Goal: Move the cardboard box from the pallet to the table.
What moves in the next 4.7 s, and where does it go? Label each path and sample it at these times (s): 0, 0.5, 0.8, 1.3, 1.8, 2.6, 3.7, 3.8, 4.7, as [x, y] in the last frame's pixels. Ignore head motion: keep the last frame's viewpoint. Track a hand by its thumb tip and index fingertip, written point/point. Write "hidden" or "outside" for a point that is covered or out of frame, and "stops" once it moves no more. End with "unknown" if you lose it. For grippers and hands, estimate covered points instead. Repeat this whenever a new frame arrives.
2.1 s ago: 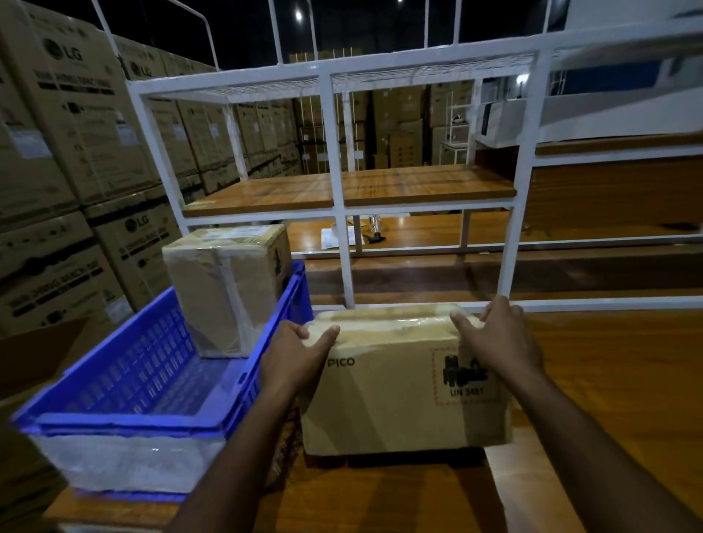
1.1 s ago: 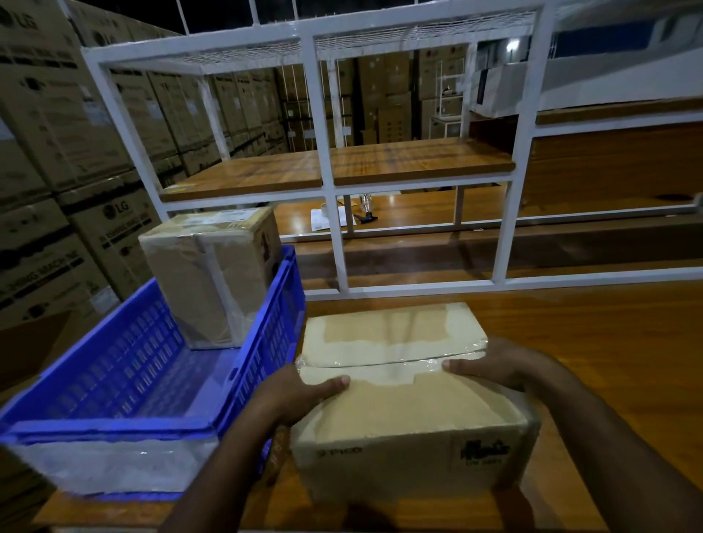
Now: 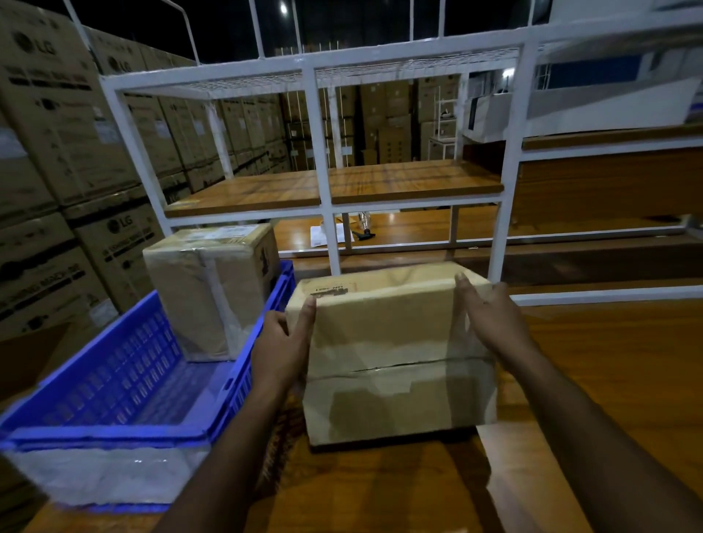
PICO cardboard box with peeled patches: [395, 354] [396, 366] [397, 365] [398, 367] [398, 375] [392, 391] [394, 397] [397, 402] [394, 367]
left hand: [309, 298]/[299, 327] [330, 321]/[317, 337] [335, 326]/[323, 337] [338, 328]/[328, 331] [319, 328]/[315, 350] [342, 372]/[312, 368] [334, 337]/[302, 348] [333, 343]/[300, 352] [318, 320]/[294, 324]
right hand: [459, 273]/[484, 283] [441, 308]/[464, 306] [434, 309]/[466, 309] [437, 309]/[459, 305] [463, 317]/[481, 327] [429, 363]/[455, 363] [432, 326]/[449, 339] [437, 330]/[454, 342] [468, 305]/[482, 320]

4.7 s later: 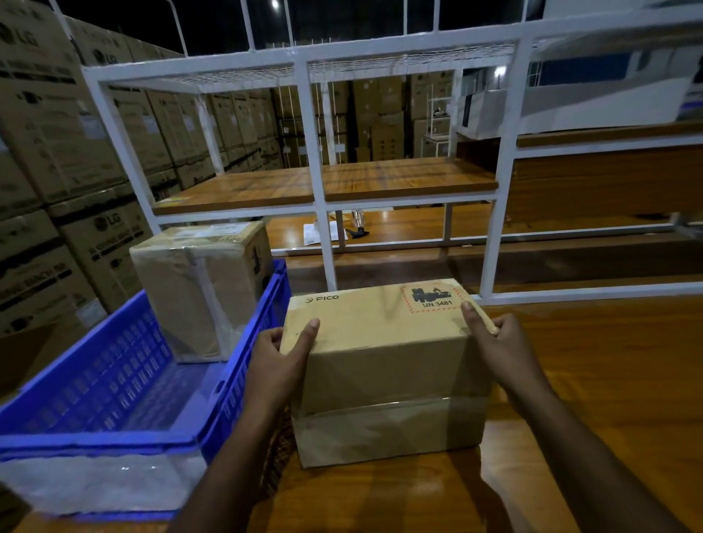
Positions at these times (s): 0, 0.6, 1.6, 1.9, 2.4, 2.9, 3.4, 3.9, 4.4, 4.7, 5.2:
PICO cardboard box with peeled patches: [390, 368] [414, 335] [390, 354] [386, 354] [391, 353] [414, 337] [410, 339] [416, 313] [400, 369] [406, 383] [403, 420]
left hand: [312, 321]/[287, 325] [331, 377]/[341, 391] [362, 331]/[339, 313] [358, 333]/[333, 302] [363, 410]/[327, 378] [346, 321]/[321, 287] [362, 346]/[323, 298] [309, 299]/[317, 290] [344, 277]/[332, 259] [321, 292]/[311, 293] [326, 366]/[316, 344]
right hand: [465, 305]/[479, 319] [387, 280]/[401, 239] [380, 322]/[397, 293] [390, 318]/[400, 286] [433, 391]/[448, 374] [485, 303]/[490, 279] [453, 322]/[478, 280] [508, 273]/[503, 264] [543, 256]/[475, 274] [442, 292]/[446, 275] [400, 350]/[403, 319]

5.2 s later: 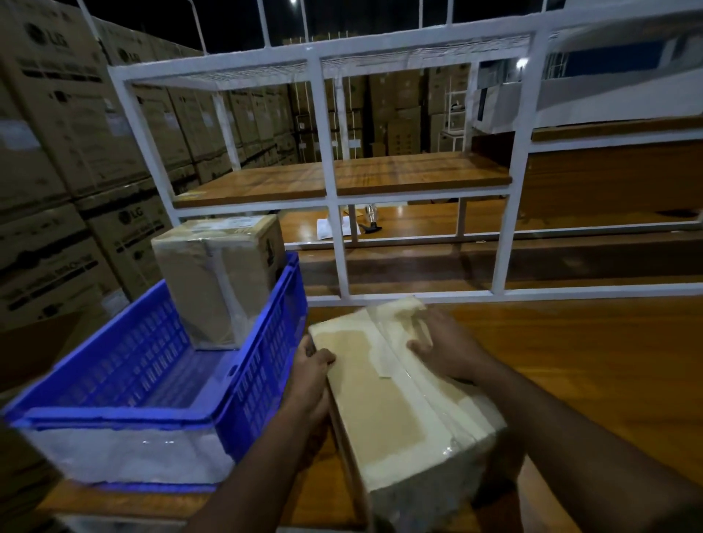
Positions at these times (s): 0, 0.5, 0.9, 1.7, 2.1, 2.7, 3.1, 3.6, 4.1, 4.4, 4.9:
PICO cardboard box with peeled patches: [409, 409] [416, 406] [401, 363] [375, 334] [366, 321] [360, 314] stops
left hand: [334, 355]/[325, 333] [329, 336]/[304, 313] [327, 332]/[315, 313] [342, 339]/[322, 311] [335, 344]/[320, 303] [331, 342]/[311, 294] [340, 345]/[322, 296] [338, 348]/[323, 295] [345, 361]/[321, 312] [333, 381]/[311, 335] [293, 511]/[270, 464]
right hand: [407, 341]/[411, 311] [384, 492]/[354, 392] [441, 406]/[420, 360] [419, 357]/[433, 313] [423, 330]/[427, 298] [411, 317]/[420, 286] [392, 337]/[399, 290] [395, 332]/[398, 289] [354, 348]/[364, 313] [337, 372]/[344, 331] [293, 474]/[283, 442]

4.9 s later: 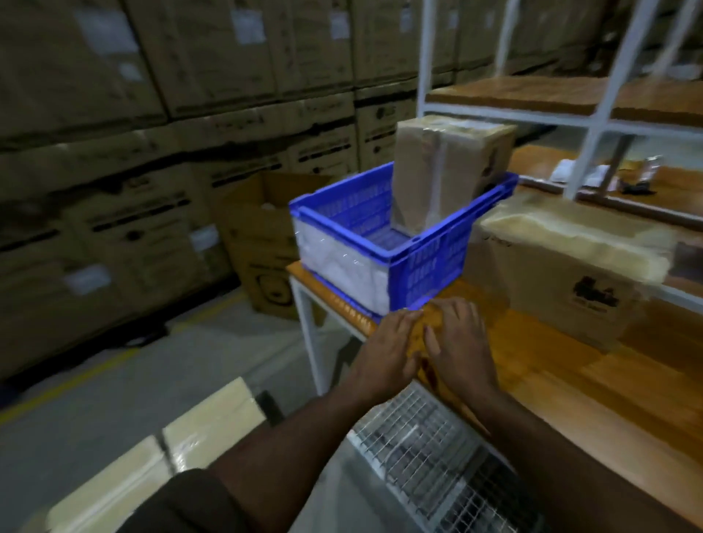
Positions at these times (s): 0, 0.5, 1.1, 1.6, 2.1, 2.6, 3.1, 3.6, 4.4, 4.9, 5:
PICO cardboard box with torn hole: [214, 426] [214, 426] [214, 426] [214, 426] [214, 426] [214, 426] [221, 421] [203, 367] [138, 259] [119, 270] [128, 286]
left hand: [417, 352]/[416, 315] [261, 430]/[256, 390] [92, 512]/[82, 474] [93, 484]/[76, 460] [166, 415]/[147, 411] [187, 418]/[167, 424] [195, 436]/[182, 443] [168, 383]/[155, 388] [61, 267]/[46, 262] outside/[3, 237] outside/[15, 240]
right hand: [429, 329]/[433, 306] [285, 410]/[283, 392] [131, 479]/[133, 454] [139, 433]/[146, 416] [208, 377]/[213, 367] [225, 386]/[229, 377] [236, 404]/[245, 395] [219, 354]/[230, 343] [166, 232]/[188, 221] [175, 235]/[207, 220] [202, 241]/[232, 233]

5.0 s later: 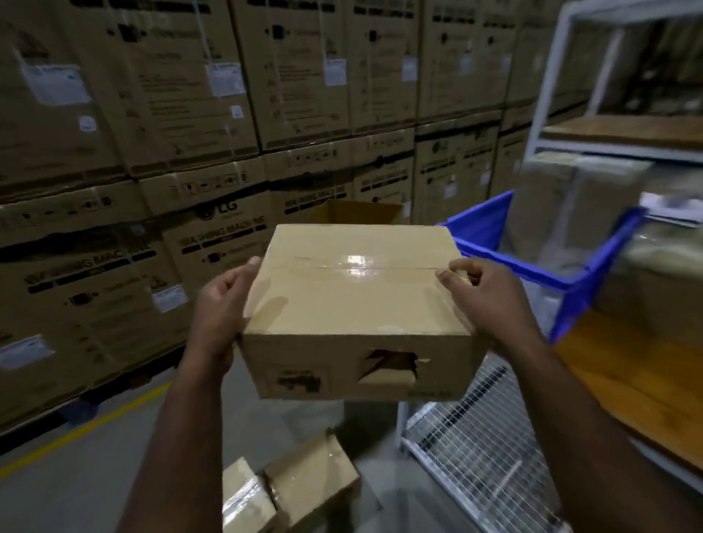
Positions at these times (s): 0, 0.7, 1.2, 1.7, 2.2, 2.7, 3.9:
PICO cardboard box with torn hole: [362, 308] outside outside outside outside outside outside
left hand: [255, 256]/[266, 264] [660, 323]/[625, 322] outside/[664, 297] outside/[662, 283] outside/[647, 285] outside/[644, 289] outside/[670, 259]
right hand: [441, 267]/[449, 260] outside outside outside outside outside outside

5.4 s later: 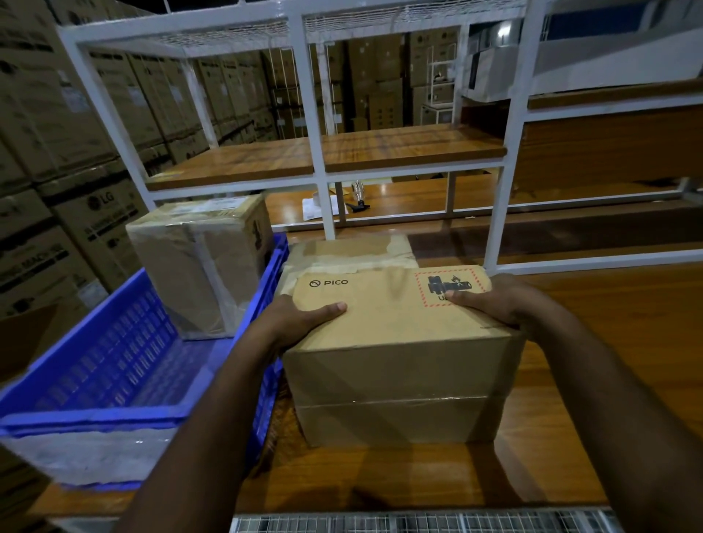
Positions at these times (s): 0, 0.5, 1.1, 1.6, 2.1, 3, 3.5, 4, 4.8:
PICO cardboard box with torn hole: [401, 354] [402, 354] [413, 397] [407, 403] [405, 400] [403, 389] [405, 369] [406, 379] [406, 366]
left hand: [344, 300]/[316, 300] [343, 304]/[313, 296] [278, 308]/[297, 352] [326, 390]/[309, 373] [339, 373]/[318, 368] [333, 340]/[310, 358] [309, 320]/[294, 350] [289, 334]/[304, 342] [334, 332]/[331, 328]
right hand: [447, 293]/[468, 298] [451, 292]/[462, 297] [518, 292]/[511, 325] [479, 380]/[473, 357] [459, 375]/[471, 355] [458, 326]/[477, 342] [494, 302]/[492, 321] [511, 312]/[501, 317] [463, 309]/[469, 321]

